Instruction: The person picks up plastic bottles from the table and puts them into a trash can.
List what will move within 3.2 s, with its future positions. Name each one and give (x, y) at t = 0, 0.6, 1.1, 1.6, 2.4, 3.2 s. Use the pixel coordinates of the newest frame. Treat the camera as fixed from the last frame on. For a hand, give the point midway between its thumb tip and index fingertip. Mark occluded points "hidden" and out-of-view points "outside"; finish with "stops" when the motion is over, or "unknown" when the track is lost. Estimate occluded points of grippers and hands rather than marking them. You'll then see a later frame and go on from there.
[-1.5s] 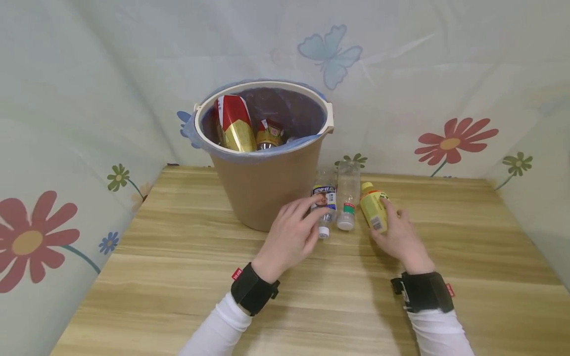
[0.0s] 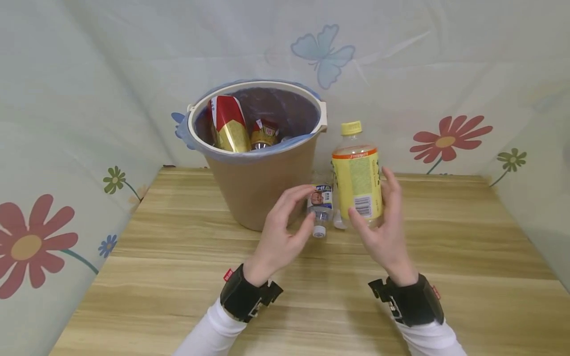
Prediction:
yellow-labeled bottle with yellow cap: (357, 179) (324, 199) (314, 201) (313, 201) (301, 198) (296, 112)
left hand: (318, 201) (305, 189) (307, 192) (308, 192) (297, 189) (294, 98)
right hand: (366, 189) (336, 208) (327, 214) (324, 216) (348, 199) (356, 189)

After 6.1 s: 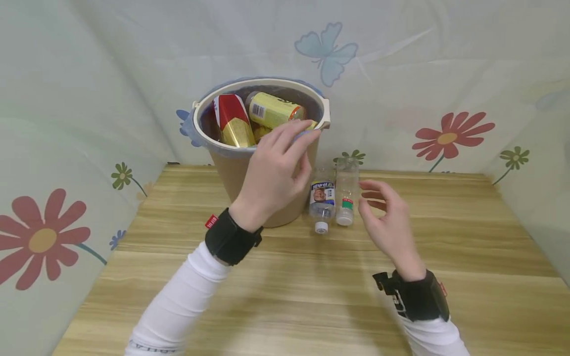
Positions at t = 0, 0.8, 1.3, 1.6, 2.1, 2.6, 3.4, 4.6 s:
clear bottle with blue, white and yellow label: (322, 195) (322, 195) (322, 195) (322, 195) (322, 195) (323, 195) (317, 211) (317, 221)
left hand: (316, 144) (328, 204) (329, 215) (329, 221) (332, 227) (332, 229) (322, 247) (319, 224)
right hand: (362, 190) (361, 193) (358, 198) (357, 198) (356, 198) stops

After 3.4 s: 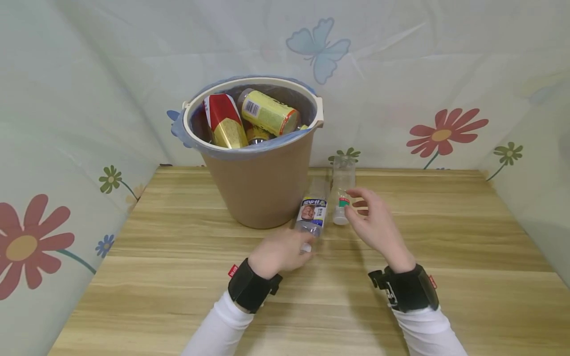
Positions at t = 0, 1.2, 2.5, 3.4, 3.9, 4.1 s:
clear bottle with blue, white and yellow label: (313, 212) (312, 222) (324, 222) (333, 215) (330, 209) (327, 196)
left hand: (318, 247) (315, 224) (328, 217) (341, 218) (334, 209) (331, 197)
right hand: (348, 200) (348, 199) (354, 188) (354, 185) (371, 177) (377, 175)

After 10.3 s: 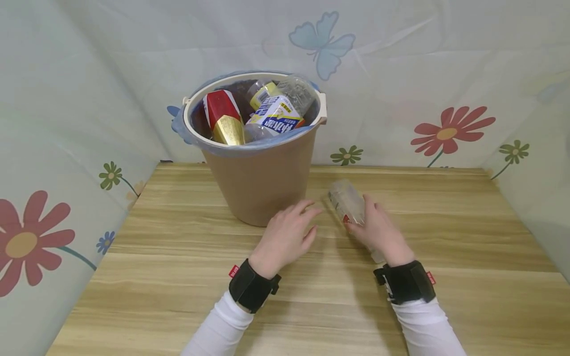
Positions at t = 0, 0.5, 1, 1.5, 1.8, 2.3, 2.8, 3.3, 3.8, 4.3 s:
clear square bottle with red and green label: (352, 212) (350, 212) (345, 185) (332, 191) (327, 195) (332, 192) (340, 189) (343, 188) (321, 131) (267, 34)
left hand: (322, 217) (321, 216) (314, 193) (316, 190) (321, 193) (324, 198) (324, 198) (330, 198) (310, 145) (266, 44)
right hand: (357, 207) (358, 211) (353, 190) (343, 197) (340, 200) (342, 199) (345, 196) (357, 184) (347, 184) (331, 183)

